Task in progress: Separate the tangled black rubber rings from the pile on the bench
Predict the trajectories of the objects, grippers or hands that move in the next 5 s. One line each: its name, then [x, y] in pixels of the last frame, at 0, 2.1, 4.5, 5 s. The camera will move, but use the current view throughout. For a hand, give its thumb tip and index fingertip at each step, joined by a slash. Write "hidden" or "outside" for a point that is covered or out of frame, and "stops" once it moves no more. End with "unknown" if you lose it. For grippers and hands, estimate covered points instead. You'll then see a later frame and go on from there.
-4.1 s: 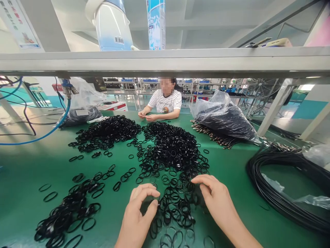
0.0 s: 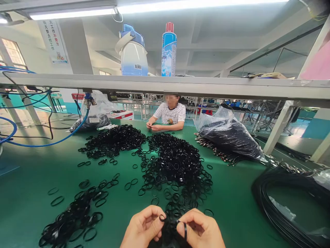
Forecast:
bunch of black rubber rings: [168, 226] [148, 204] hidden [168, 231]
left hand: [168, 218]/[166, 223] [152, 193]/[151, 194] unknown

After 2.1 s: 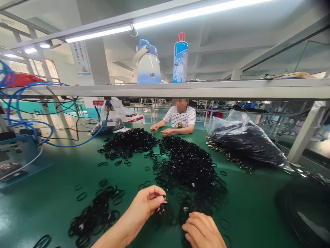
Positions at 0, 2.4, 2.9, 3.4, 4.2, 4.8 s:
bunch of black rubber rings: [162, 205] hidden [183, 235] [179, 234] [178, 232] [173, 233]

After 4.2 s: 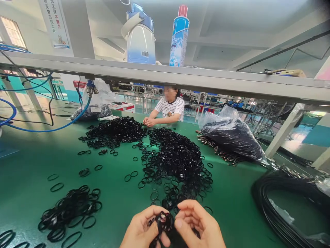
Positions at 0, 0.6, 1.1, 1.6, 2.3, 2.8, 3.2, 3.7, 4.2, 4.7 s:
bunch of black rubber rings: [163, 223] [158, 224] [162, 227] [166, 233] [168, 232] [165, 225] [158, 230] [168, 234] [164, 221] [167, 228]
left hand: [170, 215]/[170, 219] [169, 214]/[166, 223] [171, 219]/[170, 216] [175, 224]/[175, 228] [175, 223]/[177, 226] [171, 215]/[174, 213] [164, 204]/[173, 205] [176, 230]/[175, 215] [168, 207]/[168, 226] [177, 222]/[173, 223]
right hand: [174, 223]/[177, 210] [179, 220]/[179, 209] [183, 220]/[176, 214] [173, 234]/[165, 228] [173, 229]/[171, 223] [185, 220]/[176, 219] [189, 217]/[176, 216] [177, 228]/[170, 231] [180, 221]/[182, 217] [176, 224]/[177, 217]

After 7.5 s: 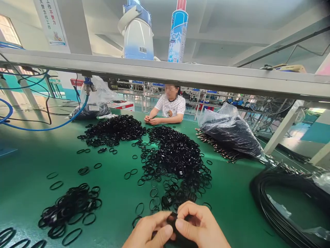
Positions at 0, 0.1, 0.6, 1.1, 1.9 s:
bunch of black rubber rings: [169, 226] [166, 225] [155, 230] [164, 230] [164, 216]
left hand: [178, 225]/[180, 227] [178, 225]/[179, 218] [161, 197]/[169, 204] [164, 203]/[174, 209] [170, 212]/[169, 218]
right hand: [174, 220]/[178, 229] [174, 221]/[178, 229] [187, 212]/[180, 205] unknown

